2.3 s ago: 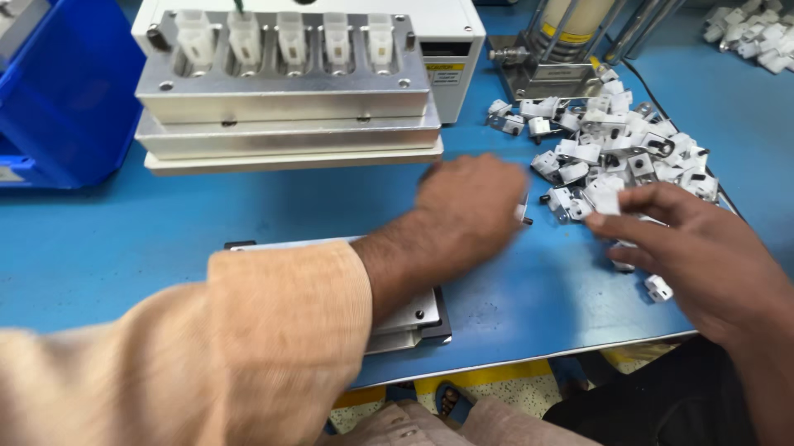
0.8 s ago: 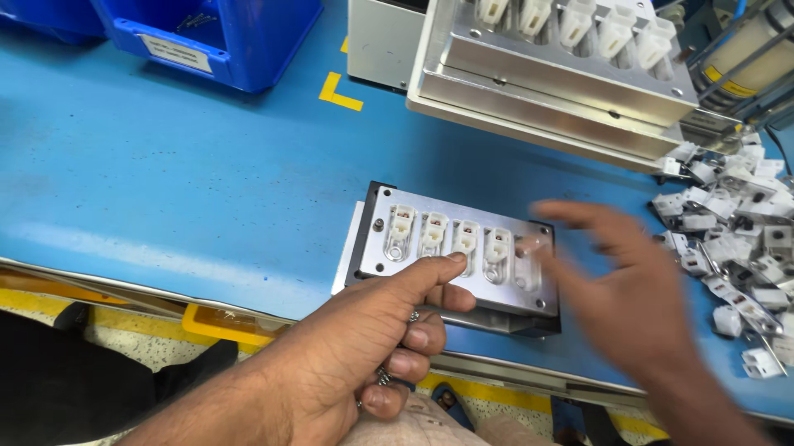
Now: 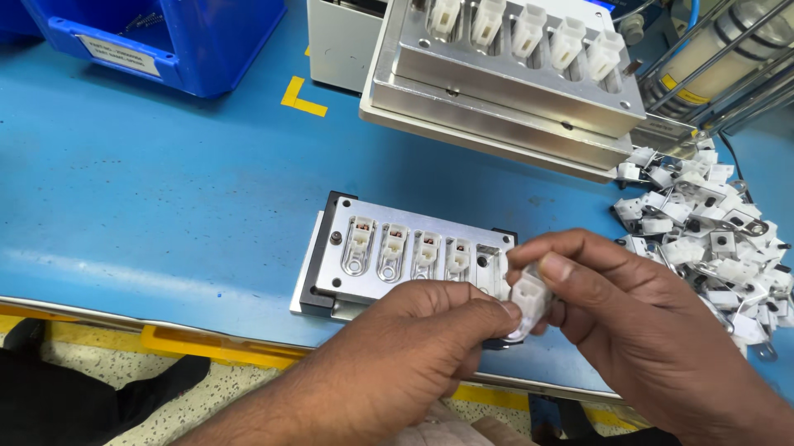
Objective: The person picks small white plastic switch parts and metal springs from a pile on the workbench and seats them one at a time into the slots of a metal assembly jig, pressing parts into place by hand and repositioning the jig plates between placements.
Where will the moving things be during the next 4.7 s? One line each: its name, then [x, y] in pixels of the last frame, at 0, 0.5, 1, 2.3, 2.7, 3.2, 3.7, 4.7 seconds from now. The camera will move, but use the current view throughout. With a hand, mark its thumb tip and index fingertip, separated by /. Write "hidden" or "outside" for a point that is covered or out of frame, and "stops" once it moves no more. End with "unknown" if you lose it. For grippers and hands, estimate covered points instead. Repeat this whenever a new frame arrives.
five-slot metal jig plate: [419, 256] [419, 256] [420, 267] [760, 88] outside [361, 2] stops
five-slot metal jig plate: [521, 59] [521, 59] [335, 17] [426, 265] [435, 251] stops
white plastic switch part: [527, 301] [495, 258] [479, 285] hidden hidden hidden hidden hidden
bunch of small metal springs: hidden hidden hidden hidden hidden [253, 341] [339, 272] [486, 231]
left hand: [497, 301]/[493, 345] [489, 275]/[478, 297] [307, 30]/outside [424, 335]/[395, 231] [443, 243]/[380, 243] [248, 295]/[263, 288] [340, 275]/[354, 277] [479, 222]/[486, 260]
right hand: [557, 263]/[528, 262] [502, 277]/[508, 239] [428, 338]/[441, 222] [653, 172]/[716, 60] [395, 51]/outside [501, 7]/outside outside [524, 217]/[510, 202]

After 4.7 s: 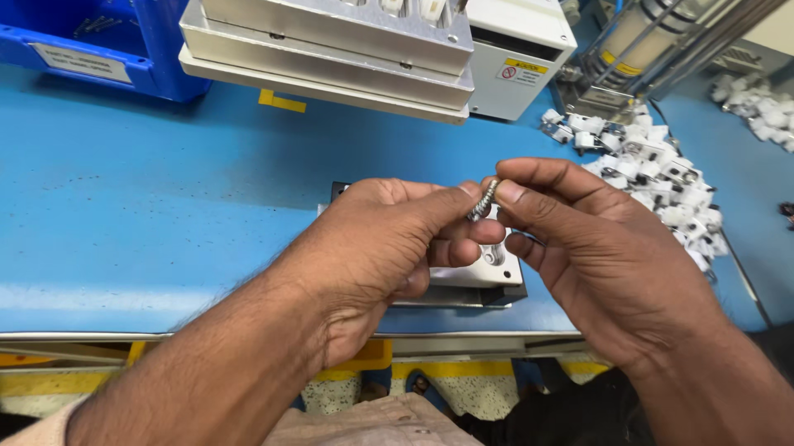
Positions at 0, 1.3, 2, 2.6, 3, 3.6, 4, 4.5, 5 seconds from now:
bunch of small metal springs: [483, 202] [486, 200] [452, 216] [450, 208] [467, 220] [472, 216] [479, 204] [486, 188] [482, 204]
left hand: [479, 193]/[488, 227] [495, 213]/[503, 219] [461, 246]/[461, 248] [459, 234]/[451, 238] [487, 241]/[475, 248] [484, 235]/[467, 240] [499, 221]/[481, 230] [497, 204]/[488, 214] [482, 196]/[486, 211]
right hand: [514, 185]/[497, 176] [528, 203]/[526, 193] [507, 215]/[514, 209] [490, 228]/[495, 212] [488, 220]/[484, 208] [509, 231]/[490, 214] [515, 240]/[500, 222] [520, 218]/[491, 218] [513, 210]/[496, 220]

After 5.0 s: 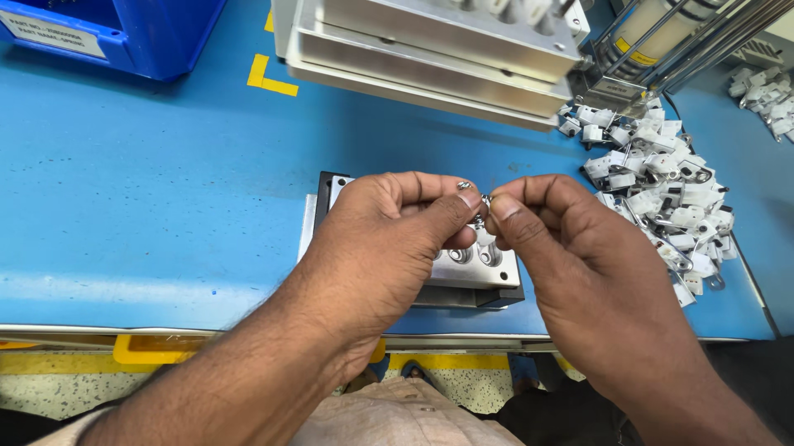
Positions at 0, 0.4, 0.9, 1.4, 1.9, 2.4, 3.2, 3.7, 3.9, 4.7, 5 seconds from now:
bunch of small metal springs: [476, 204] [465, 192] [401, 175] [404, 220] [407, 258] [405, 220] [441, 213] [452, 208] [454, 203] [437, 170] [401, 185]
left hand: [476, 196]/[481, 212] [459, 188]/[465, 205] [430, 153]/[429, 177] [467, 240]/[480, 256] [417, 258]/[433, 255] [410, 225]/[421, 254] [438, 233]/[444, 222] [453, 226]/[450, 225] [456, 222]/[444, 219] [426, 184]/[440, 204] [388, 196]/[405, 220]
right hand: [509, 212]/[492, 222] [514, 200]/[492, 214] [571, 154]/[548, 176] [505, 224]/[500, 203] [487, 211]/[488, 196] [483, 213]/[484, 202] [478, 202]/[470, 195] [483, 201]/[479, 189] [493, 193]/[481, 204] [505, 197]/[502, 217] [470, 203]/[468, 189]

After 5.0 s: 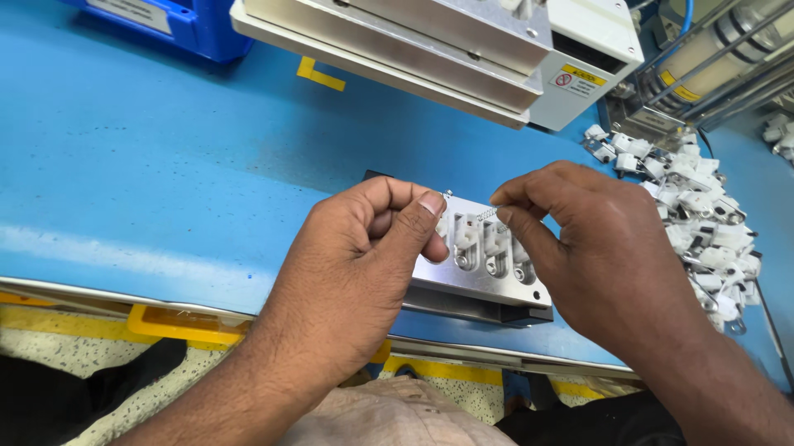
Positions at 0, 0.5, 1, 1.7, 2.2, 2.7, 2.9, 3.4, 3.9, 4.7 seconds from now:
five-slot metal jig plate: [463, 245] [463, 245] [463, 245] [463, 245] [463, 245] [463, 245] [463, 245] [463, 245] [463, 245] [364, 107]
bunch of small metal springs: [445, 197] [419, 191] [371, 214] [310, 243] [379, 216] [422, 227] [314, 233] [304, 216] [315, 194] hidden
left hand: [433, 207]/[443, 232] [409, 197]/[423, 221] [450, 233]/[465, 270] [308, 195]/[320, 193] [388, 235]/[375, 147] [401, 206]/[416, 204] [323, 198]/[345, 205] [294, 206]/[303, 200] [317, 193]/[324, 193] [332, 311]/[339, 336]
right hand: [507, 223]/[506, 208] [496, 233]/[488, 216] [512, 247]/[510, 205] [466, 219]/[468, 203] [423, 218]/[415, 183] [451, 214]/[460, 188] [448, 193]/[453, 177] [429, 207]/[428, 193] [422, 229]/[414, 211] [400, 255]/[404, 90]

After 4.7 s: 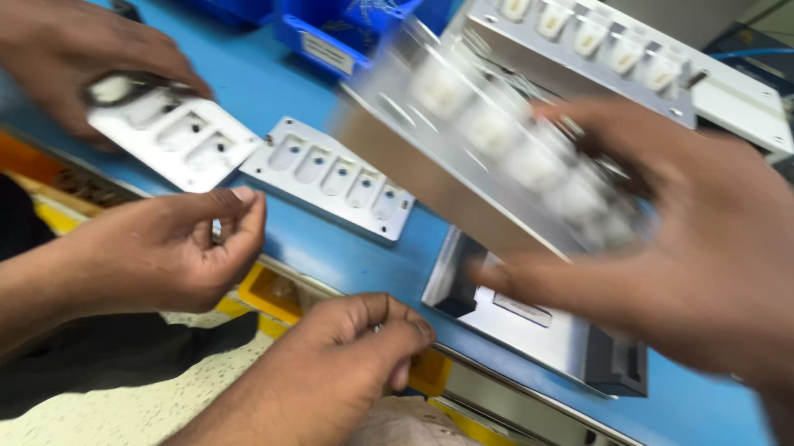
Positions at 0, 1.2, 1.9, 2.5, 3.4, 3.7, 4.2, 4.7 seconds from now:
five-slot metal jig plate: [496, 155] outside hidden hidden hidden hidden hidden hidden
five-slot metal jig plate: [329, 178] [334, 178] [572, 305] [534, 293] hidden hidden [554, 299] [554, 299]
five-slot metal jig plate: [174, 136] [174, 136] [151, 124] [346, 222] hidden hidden [369, 223] [369, 223]
white plastic switch part: hidden hidden hidden hidden [788, 433] outside [611, 323] [619, 325]
white plastic switch part: hidden hidden hidden hidden hidden outside [446, 278] [568, 318]
left hand: [422, 325]/[420, 350] [360, 321]/[338, 368] [194, 154]/[129, 156] [362, 240]/[308, 221] [784, 332]/[754, 276] outside [434, 287]/[413, 290] [620, 380]/[573, 332]
right hand: [505, 288]/[536, 146] [331, 197]/[364, 126] [548, 371]/[574, 261] [501, 357]/[532, 251] outside outside [609, 342]/[620, 314] [598, 401]/[578, 346]

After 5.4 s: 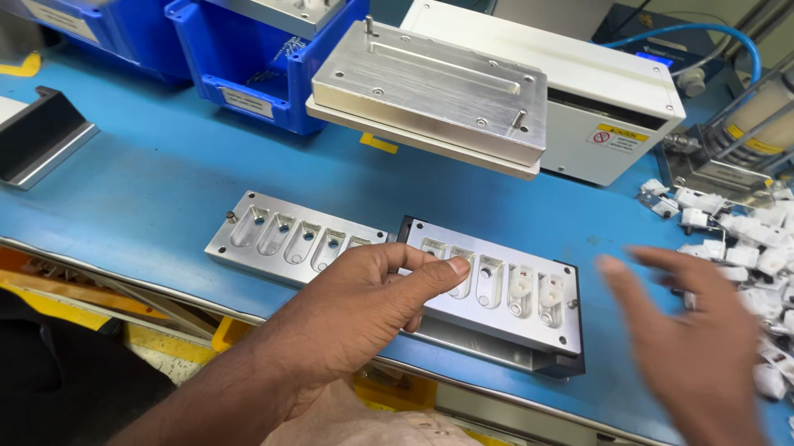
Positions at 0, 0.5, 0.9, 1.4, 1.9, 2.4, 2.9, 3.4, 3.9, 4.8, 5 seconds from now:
five-slot metal jig plate: [490, 285] [490, 285] [490, 285] [490, 285] [490, 285] [490, 285] [490, 285] [494, 277] [584, 123] [448, 63] [453, 67]
white plastic switch part: hidden [730, 375] outside [497, 272] [491, 275] [491, 275] [491, 275] [491, 275] hidden hidden hidden
white plastic switch part: hidden hidden [668, 315] [389, 333] [454, 271] [458, 266] [463, 260] [463, 260] hidden hidden hidden
white plastic switch part: hidden hidden hidden hidden [705, 254] [566, 263] [437, 250] [433, 257] hidden hidden hidden
left hand: [459, 264]/[442, 297] [687, 317]/[647, 291] [657, 319]/[652, 286] [413, 366]/[383, 332] [439, 279]/[466, 262] [502, 279]/[490, 291] [384, 260]/[397, 283] [383, 238]/[397, 278] [318, 191]/[316, 207] [362, 215]/[371, 235] [364, 225]/[350, 233]
right hand: [611, 285]/[644, 269] [742, 378]/[741, 376] outside [504, 283]/[514, 247] [668, 263]/[689, 234] [605, 270]/[597, 259] [436, 270]/[448, 232] [476, 291]/[493, 238] [531, 196]/[595, 8] [445, 120]/[470, 37] [582, 58]/[638, 4]

